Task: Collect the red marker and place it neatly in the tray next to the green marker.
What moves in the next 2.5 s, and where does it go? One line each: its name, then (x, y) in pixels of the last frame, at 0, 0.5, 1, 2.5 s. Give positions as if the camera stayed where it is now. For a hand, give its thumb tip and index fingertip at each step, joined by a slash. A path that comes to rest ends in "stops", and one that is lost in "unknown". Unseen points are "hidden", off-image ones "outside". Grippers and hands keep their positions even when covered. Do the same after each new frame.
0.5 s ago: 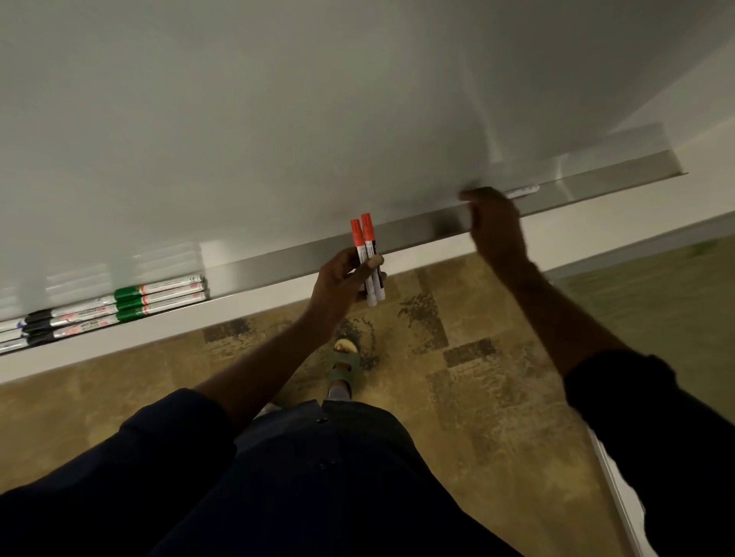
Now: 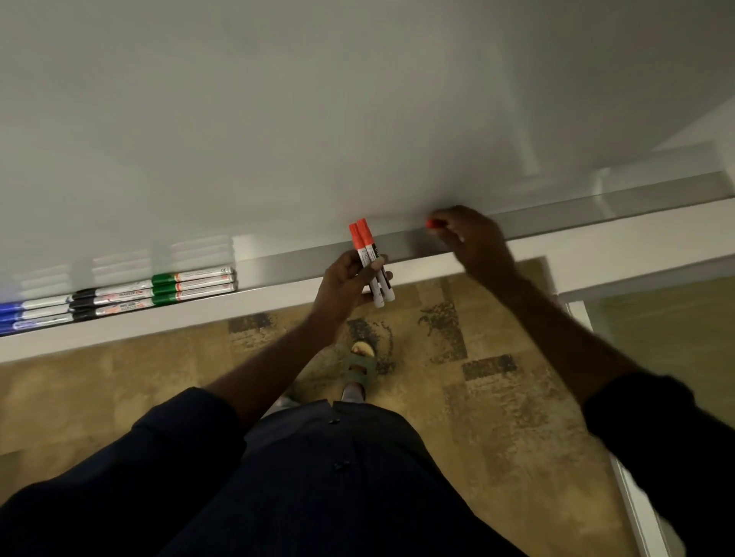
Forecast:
pair of red-capped markers: (372, 262) (346, 270) (297, 268) (257, 277)
single red-capped marker: (457, 231) (359, 264) (306, 254) (256, 264)
left hand: (379, 263)/(377, 257) (361, 271)/(360, 262) (309, 257)/(313, 257) (250, 314)/(236, 266)
right hand: (435, 229)/(432, 218) (361, 233)/(358, 233) (327, 267)/(329, 256) (291, 266)/(300, 252)

